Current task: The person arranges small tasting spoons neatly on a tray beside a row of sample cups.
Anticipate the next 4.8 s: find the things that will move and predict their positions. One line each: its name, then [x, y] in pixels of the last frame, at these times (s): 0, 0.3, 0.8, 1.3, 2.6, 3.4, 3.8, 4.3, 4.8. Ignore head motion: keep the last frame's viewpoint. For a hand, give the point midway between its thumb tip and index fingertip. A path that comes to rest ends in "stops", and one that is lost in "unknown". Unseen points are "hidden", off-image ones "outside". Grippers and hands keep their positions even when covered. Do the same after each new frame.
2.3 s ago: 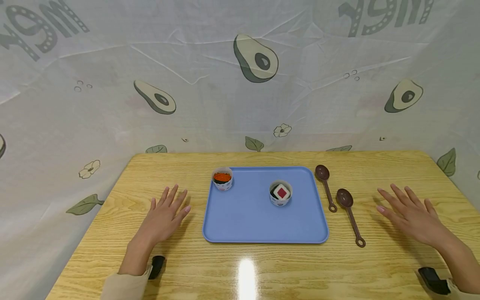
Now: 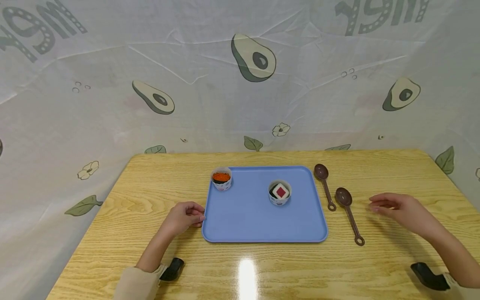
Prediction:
brown plastic spoon: [349, 212] [349, 212] [349, 212] [350, 212] [350, 213] [351, 210] [350, 205] [344, 199] [336, 195]
right hand: [365, 203] [360, 201] [350, 206] [345, 209] [344, 211] [346, 207] [344, 202] [338, 196] [330, 192]

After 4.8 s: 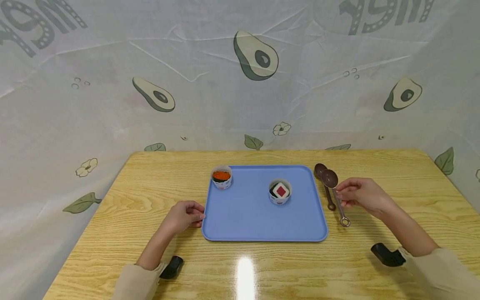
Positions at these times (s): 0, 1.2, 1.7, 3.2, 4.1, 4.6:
brown plastic spoon: [336, 195] [317, 189] [311, 188] [291, 184] [273, 186] [261, 187]
right hand: [330, 192] [311, 187] [307, 186] [287, 182] [269, 184] [257, 186]

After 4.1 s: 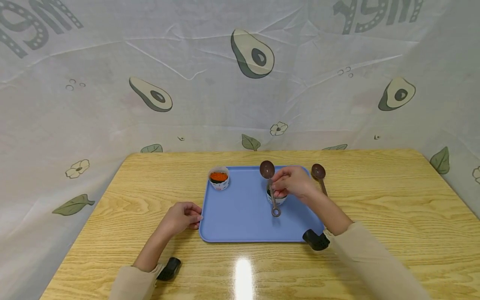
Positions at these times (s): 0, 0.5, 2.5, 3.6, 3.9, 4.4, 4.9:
brown plastic spoon: [271, 186] [259, 187] [239, 203] stops
right hand: [267, 184] [255, 186] [236, 202] [237, 204] [238, 205] [242, 202] [249, 196]

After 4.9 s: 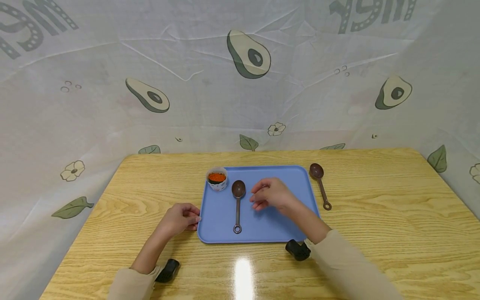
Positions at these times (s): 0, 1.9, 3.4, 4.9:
right hand: [246, 195] [301, 177] [320, 181] [315, 181]

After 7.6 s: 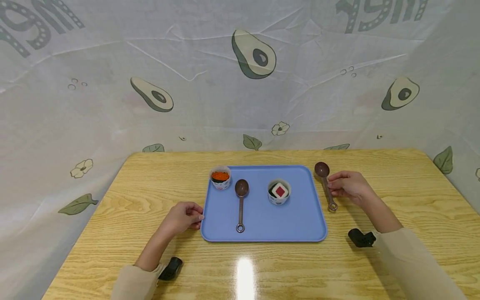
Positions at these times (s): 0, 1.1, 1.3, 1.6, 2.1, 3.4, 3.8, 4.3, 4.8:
brown plastic spoon: [326, 184] [317, 184] [315, 185] [310, 188] [304, 191] [301, 196] stops
right hand: [321, 182] [312, 182] [310, 183] [306, 185] [301, 189] [297, 194] [301, 191] [309, 191] [330, 189]

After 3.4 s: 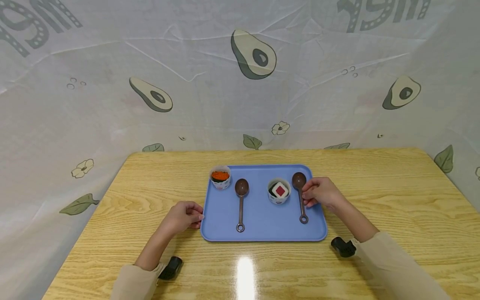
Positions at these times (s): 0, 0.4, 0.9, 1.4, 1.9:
right hand: [297, 193] [301, 191] [309, 190] [330, 189] [350, 184]

